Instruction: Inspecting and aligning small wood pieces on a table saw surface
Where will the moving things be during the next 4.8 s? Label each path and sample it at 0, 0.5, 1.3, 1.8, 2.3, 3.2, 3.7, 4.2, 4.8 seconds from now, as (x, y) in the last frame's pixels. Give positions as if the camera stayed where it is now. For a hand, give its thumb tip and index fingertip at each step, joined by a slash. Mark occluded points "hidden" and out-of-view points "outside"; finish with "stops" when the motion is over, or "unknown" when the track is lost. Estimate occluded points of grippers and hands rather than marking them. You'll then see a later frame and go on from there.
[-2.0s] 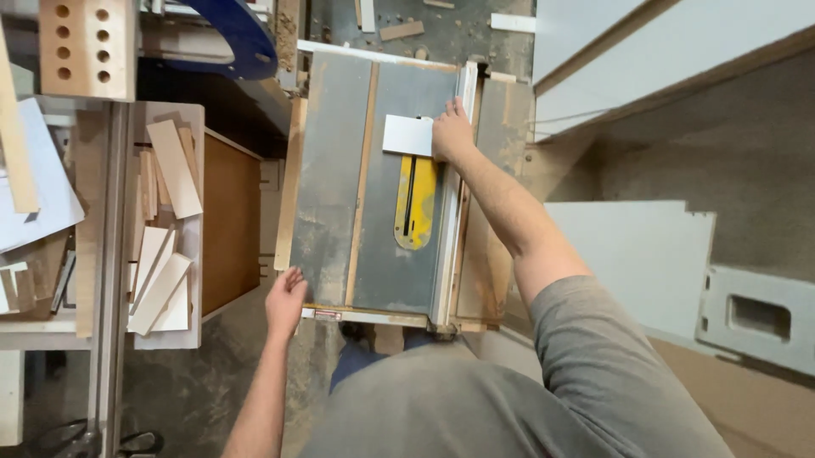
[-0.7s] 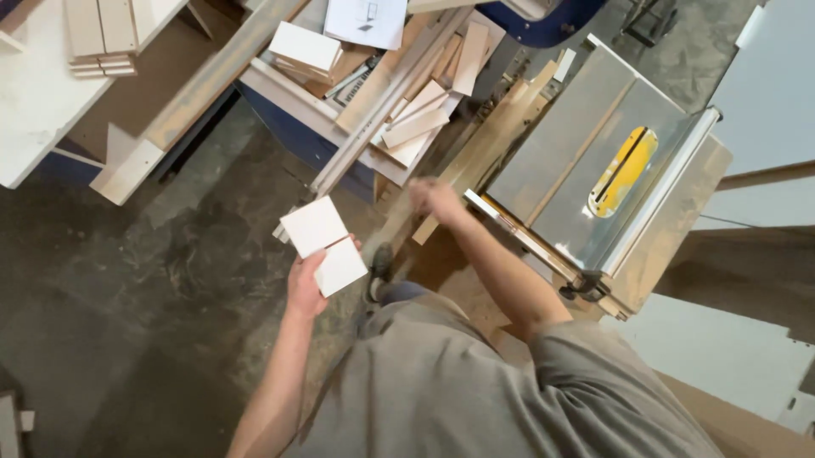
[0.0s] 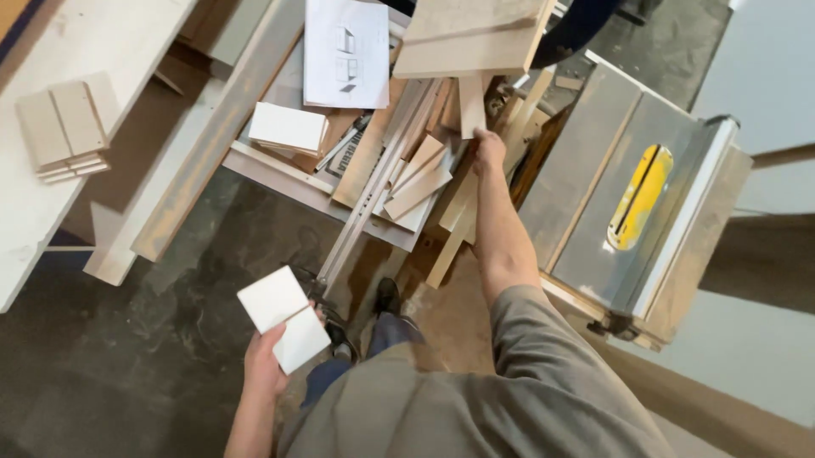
small white board with groove: (284, 318) (297, 304) (264, 366) (275, 358) (274, 363) (233, 343) (211, 388) (241, 304) (254, 314)
thin wood strip: (471, 104) (409, 328) (280, 375) (261, 385) (288, 368) (252, 383) (282, 390) (294, 368) (416, 259)
left hand: (284, 325)/(293, 305) (271, 291)/(311, 284) (239, 351)/(279, 360) (247, 355)/(288, 333) (245, 358)/(289, 340) (186, 315)/(254, 331) (197, 427)/(237, 376) (252, 330)/(259, 294) (258, 317)/(254, 309)
right hand: (475, 128)/(476, 129) (430, 285)/(439, 273) (281, 385)/(281, 380) (265, 392)/(253, 391) (289, 377)/(292, 369) (285, 454)/(293, 340) (318, 402)/(299, 371) (299, 398)/(258, 377) (418, 265)/(420, 255)

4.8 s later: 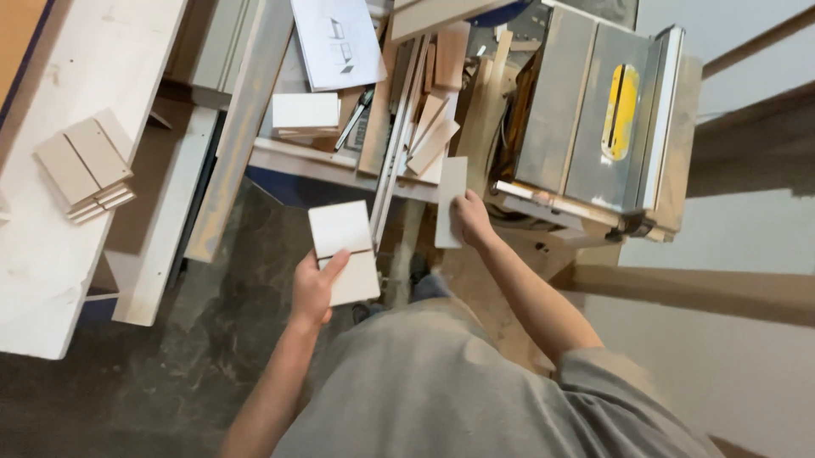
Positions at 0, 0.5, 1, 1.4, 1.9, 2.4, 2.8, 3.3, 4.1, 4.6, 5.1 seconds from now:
small white board with groove: (344, 252) (361, 240) (370, 202) (391, 164) (375, 148) (347, 59) (351, 71) stops
thin wood strip: (451, 201) (452, 68) stops
small white board: (306, 111) (306, 111) (306, 111) (306, 111) (306, 111) (306, 111) (299, 109) (361, 117) (595, 209) (630, 196) (610, 190)
left hand: (351, 249)/(343, 248) (361, 236)/(355, 236) (364, 199)/(355, 202) (375, 169)/(387, 183) (356, 193)/(357, 196) (275, 261)/(282, 273) (279, 256)/(284, 259) (311, 217)/(315, 219) (589, 209)/(572, 194) (598, 185)/(601, 159) (591, 179)/(584, 162)
right hand: (456, 204)/(454, 196) (459, 66)/(460, 58) (437, 91)/(436, 93) (410, 175)/(403, 166) (394, 167)/(394, 162) (361, 74)/(366, 69) (311, 133)/(306, 83) (388, 110)/(352, 141) (625, 241)/(621, 227) (666, 207)/(682, 201) (666, 189)/(670, 171)

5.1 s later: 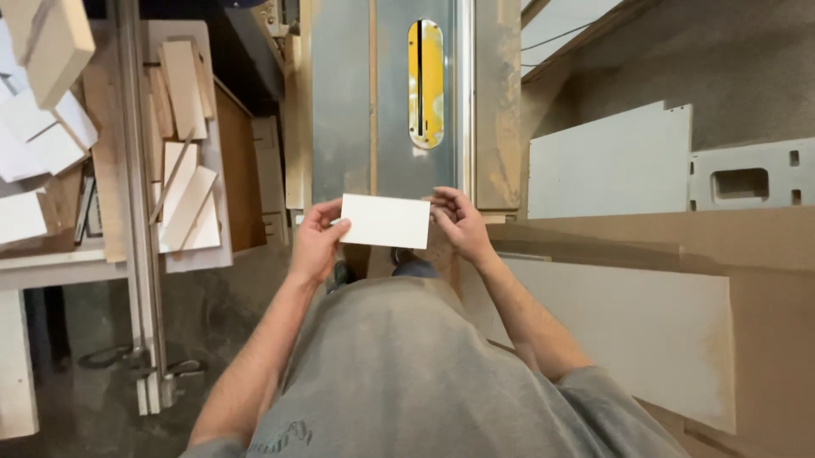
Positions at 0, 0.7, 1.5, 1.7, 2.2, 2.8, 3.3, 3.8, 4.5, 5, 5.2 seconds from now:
small white board: (385, 221) (417, 197) (416, 179) (416, 179) (413, 154) (413, 130) (412, 116) (413, 105) (413, 86) (409, 53) (411, 29)
left hand: (350, 221)/(340, 199) (382, 187)/(382, 189) (395, 201)/(384, 162) (393, 197)/(393, 160) (392, 175)/(392, 137) (392, 148)/(391, 111) (393, 136)/(391, 97) (393, 127)/(392, 88) (393, 106)/(391, 67) (385, 71)/(382, 37) (351, 80)/(341, 45)
right hand: (437, 211)/(438, 188) (444, 216)/(440, 180) (439, 176)/(439, 161) (436, 178)/(435, 159) (437, 160)/(436, 136) (436, 136)/(434, 111) (437, 119)/(434, 98) (437, 108)/(434, 87) (435, 94)/(435, 71) (433, 65)/(432, 37) (433, 47)/(433, 11)

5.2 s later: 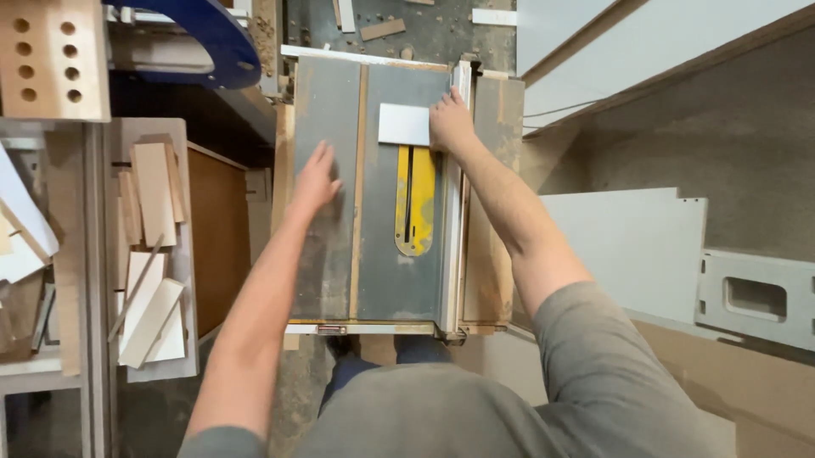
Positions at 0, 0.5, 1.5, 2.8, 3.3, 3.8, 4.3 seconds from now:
small white board: (409, 125) (403, 290) (399, 280) (401, 217) (402, 194) (403, 167) (413, 104)
left hand: (339, 185)/(330, 150) (405, 336)/(394, 310) (384, 292)/(373, 258) (374, 237)/(379, 196) (375, 214)/(381, 175) (373, 190)/(378, 149) (274, 302)/(246, 265)
right hand: (431, 145)/(433, 111) (381, 343)/(399, 323) (422, 281)/(424, 268) (425, 228)/(426, 203) (427, 208)/(428, 183) (426, 178)/(428, 153) (438, 130)/(441, 87)

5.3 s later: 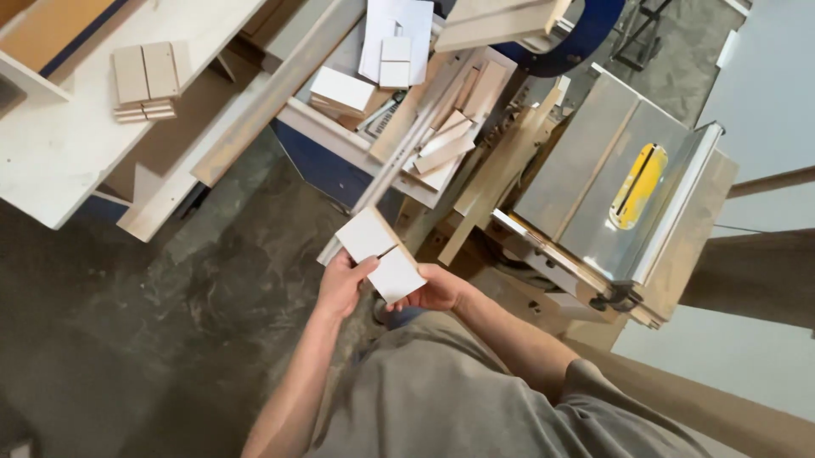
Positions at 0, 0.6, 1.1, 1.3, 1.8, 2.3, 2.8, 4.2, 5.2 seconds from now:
small white board: (381, 254) (402, 36) (391, 75) stops
small white board: (343, 88) (343, 88) (343, 88) (340, 92) (385, 103) (475, 246) (536, 279) (605, 251) (596, 235)
left hand: (381, 260)/(371, 244) (251, 254)/(255, 260) (241, 216)/(248, 222) (238, 209)/(246, 214) (254, 206)/(259, 212) (452, 235)/(460, 212) (531, 236)/(550, 232) (610, 246)/(592, 210) (575, 234)/(576, 222)
right hand: (421, 271)/(388, 283) (411, 46)/(407, 63) (397, 68)/(396, 92) (341, 113)/(356, 86) (403, 117)/(371, 113) (515, 272)/(472, 257) (527, 323)/(581, 290) (621, 282)/(642, 247) (626, 237)/(635, 226)

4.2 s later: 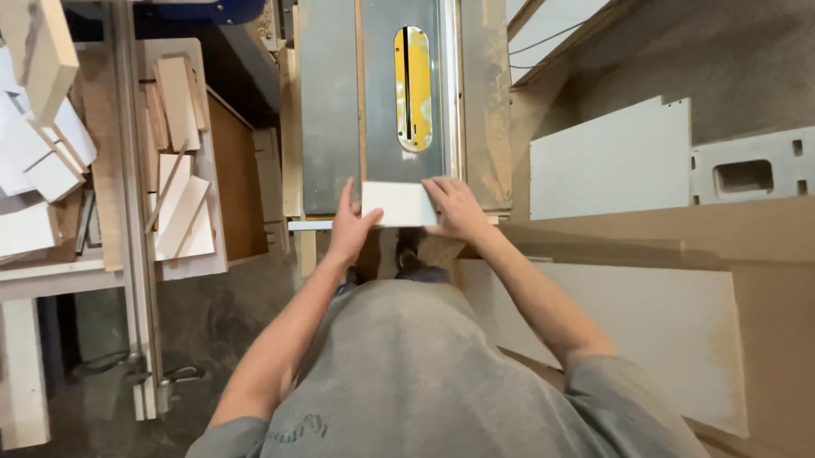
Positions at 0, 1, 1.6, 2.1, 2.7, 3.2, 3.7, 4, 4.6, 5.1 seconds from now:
small white board: (399, 204) (404, 169) (403, 152) (401, 133) (400, 115) (399, 103) (395, 72) (397, 36) (389, 169) (403, 176)
left hand: (386, 211)/(351, 178) (385, 181)/(379, 165) (380, 167)/(381, 142) (379, 148)/(380, 122) (378, 132)/(380, 104) (377, 119)/(378, 92) (371, 86)/(371, 61) (337, 104)/(328, 82) (375, 191)/(371, 187) (379, 179)/(374, 172)
right hand: (427, 227)/(421, 183) (422, 161)/(422, 144) (426, 156)/(423, 132) (423, 137)/(421, 112) (422, 106)/(420, 90) (418, 99)/(418, 78) (416, 61)/(415, 45) (418, 49)/(420, 13) (394, 204)/(403, 197) (426, 173)/(424, 152)

